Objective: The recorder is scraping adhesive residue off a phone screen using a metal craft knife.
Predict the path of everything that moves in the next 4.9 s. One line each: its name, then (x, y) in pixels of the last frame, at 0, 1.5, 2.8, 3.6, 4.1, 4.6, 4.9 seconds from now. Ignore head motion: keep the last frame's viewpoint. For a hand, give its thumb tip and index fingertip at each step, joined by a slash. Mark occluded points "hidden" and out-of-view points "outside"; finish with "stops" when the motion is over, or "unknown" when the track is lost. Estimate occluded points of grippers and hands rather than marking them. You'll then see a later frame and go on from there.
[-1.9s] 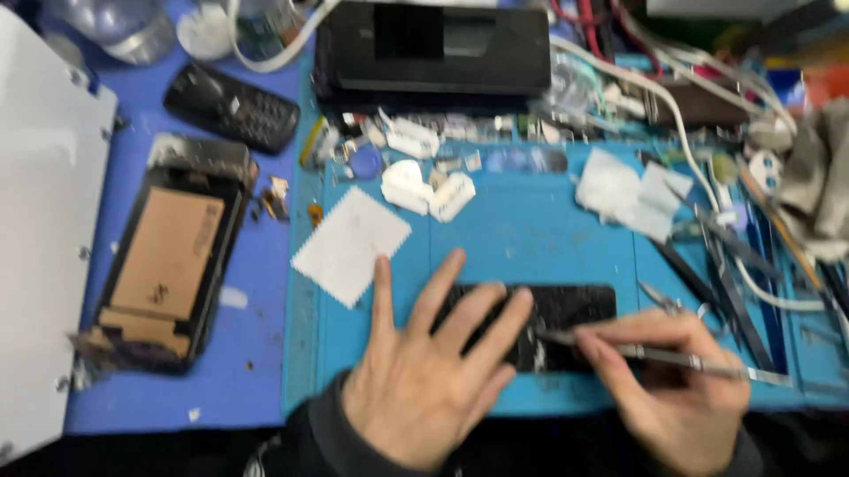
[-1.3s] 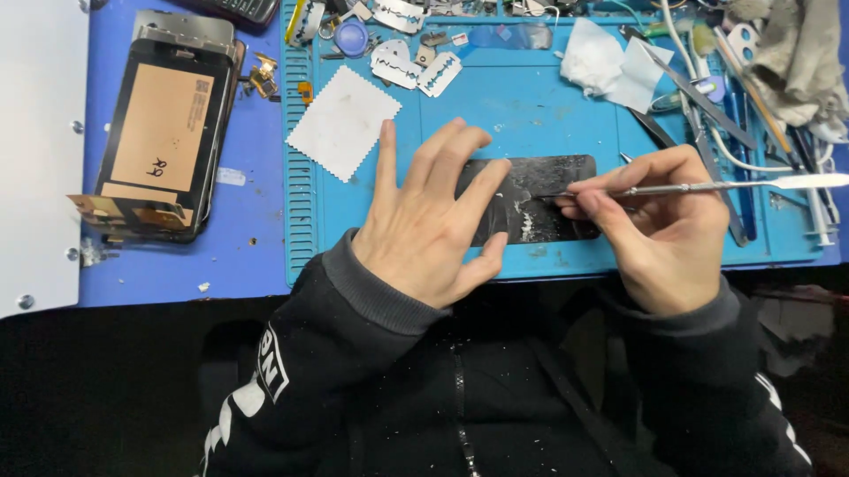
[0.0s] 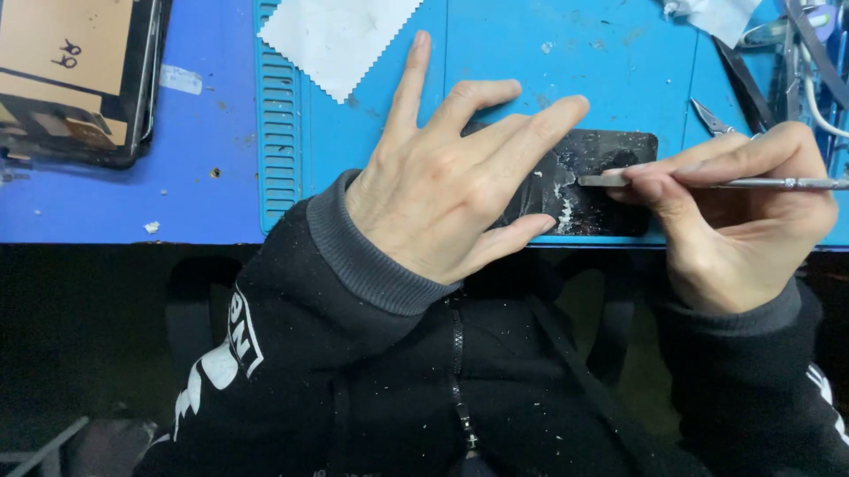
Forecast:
metal craft knife: (743, 183) (719, 176) (736, 176) (748, 173) (760, 177) (749, 183) (746, 189)
left hand: (539, 225)/(574, 96) (535, 224)/(561, 132) stops
right hand: (648, 162)/(705, 163) (628, 165)/(680, 171) (630, 171)/(679, 168) (631, 169)/(676, 177) (637, 171)/(688, 170) (634, 172)/(683, 173) (630, 171)/(683, 173)

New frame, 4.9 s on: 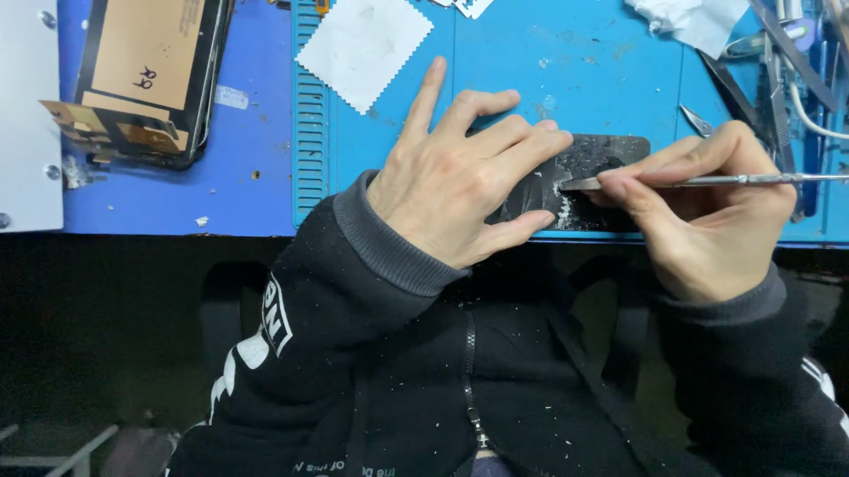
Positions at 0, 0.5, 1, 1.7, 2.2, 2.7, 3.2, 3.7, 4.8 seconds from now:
metal craft knife: (719, 180) (718, 180) (717, 176) (710, 164) (719, 164) (759, 160) (740, 163) (740, 156) (746, 165)
black phone screen: (556, 182) (553, 182) (550, 180) (551, 178) (555, 172) (570, 172) (563, 176) (567, 174) (561, 178)
left hand: (539, 218)/(558, 133) (536, 219)/(554, 133) (535, 217)/(554, 131) (535, 217)/(558, 131) (536, 217)/(564, 128) (552, 216)/(578, 121) (550, 220)/(576, 125) (554, 217)/(581, 124) (545, 222)/(572, 131)

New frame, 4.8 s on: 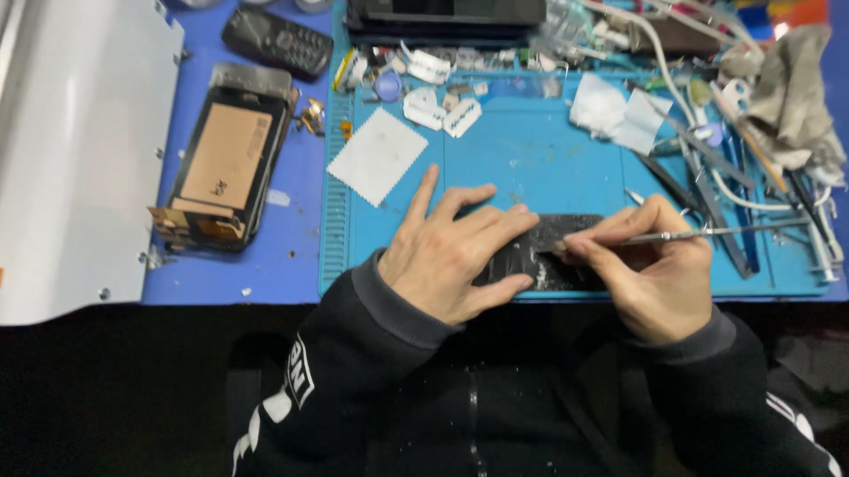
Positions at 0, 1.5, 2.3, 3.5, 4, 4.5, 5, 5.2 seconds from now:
metal craft knife: (669, 237) (650, 242) stops

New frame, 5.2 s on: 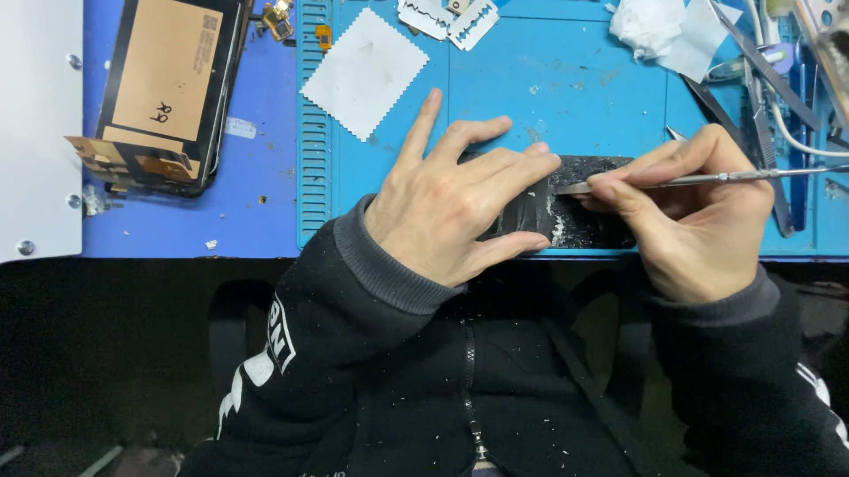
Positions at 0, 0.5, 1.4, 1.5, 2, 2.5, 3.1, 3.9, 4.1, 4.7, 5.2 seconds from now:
metal craft knife: (704, 179) (704, 178) (715, 184) (704, 183) (742, 182) (763, 167) (765, 178) (739, 185) (717, 169) (700, 180) (695, 185)
black phone screen: (548, 200) (548, 200) (548, 199) (548, 198) (548, 201) (571, 191) (569, 178) (552, 200) (545, 198) stops
left hand: (539, 251)/(553, 158) (538, 248)/(553, 157) (538, 246)/(550, 155) (537, 246)/(552, 154) (546, 246)/(568, 152) (548, 232)/(568, 139) (542, 214)/(573, 124) (535, 243)/(542, 153) (531, 242)/(538, 150) stops
right hand: (616, 178)/(659, 186) (615, 179)/(657, 186) (615, 183)/(653, 191) (611, 180)/(650, 190) (619, 184)/(659, 187) (653, 169)/(688, 151) (655, 172)/(693, 152) (642, 178)/(685, 159) (636, 171)/(681, 163) (618, 175)/(659, 179) (612, 178)/(653, 181)

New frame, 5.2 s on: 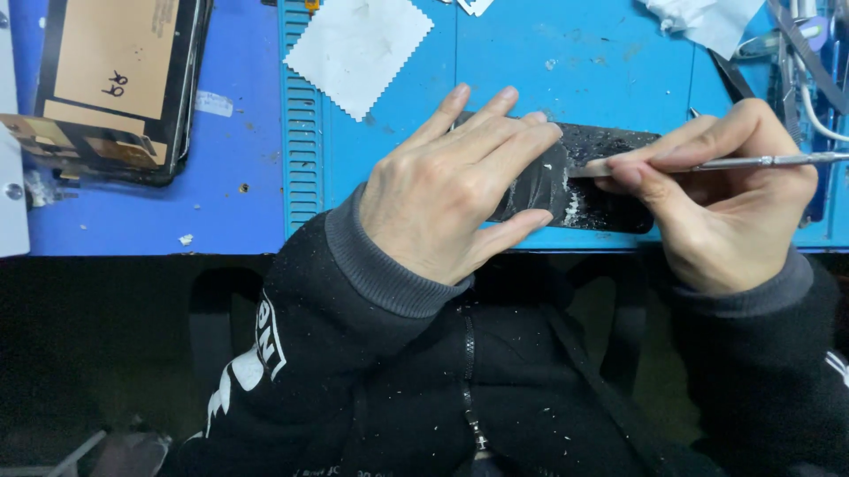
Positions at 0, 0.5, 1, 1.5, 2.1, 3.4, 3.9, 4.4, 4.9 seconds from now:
right hand: (635, 154)/(682, 158) (633, 157)/(680, 155) (631, 156)/(680, 158) (632, 158)/(684, 159) (633, 157)/(685, 153) (628, 162)/(674, 161) (635, 169)/(680, 167) (629, 164)/(677, 164) (627, 169)/(674, 173)

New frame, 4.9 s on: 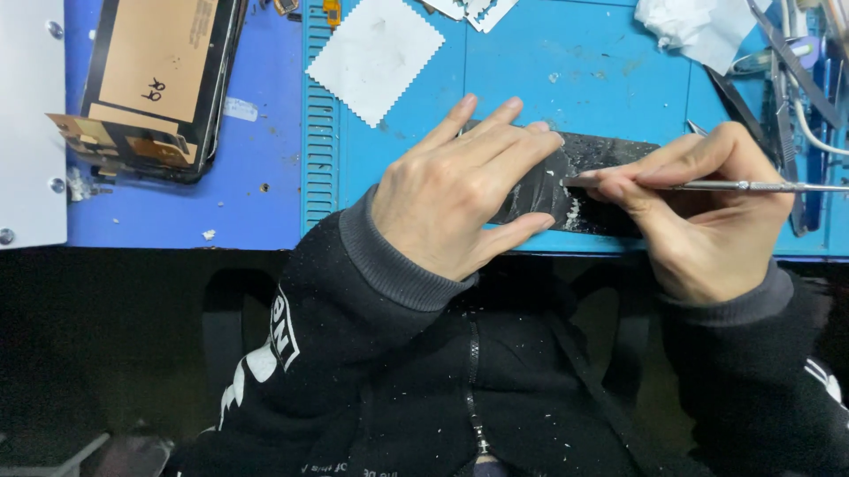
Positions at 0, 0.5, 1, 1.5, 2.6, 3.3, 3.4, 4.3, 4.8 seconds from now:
metal craft knife: (719, 186) (722, 185) (728, 194) (726, 194) (726, 198) (715, 195) (724, 205) (710, 199) (717, 201)

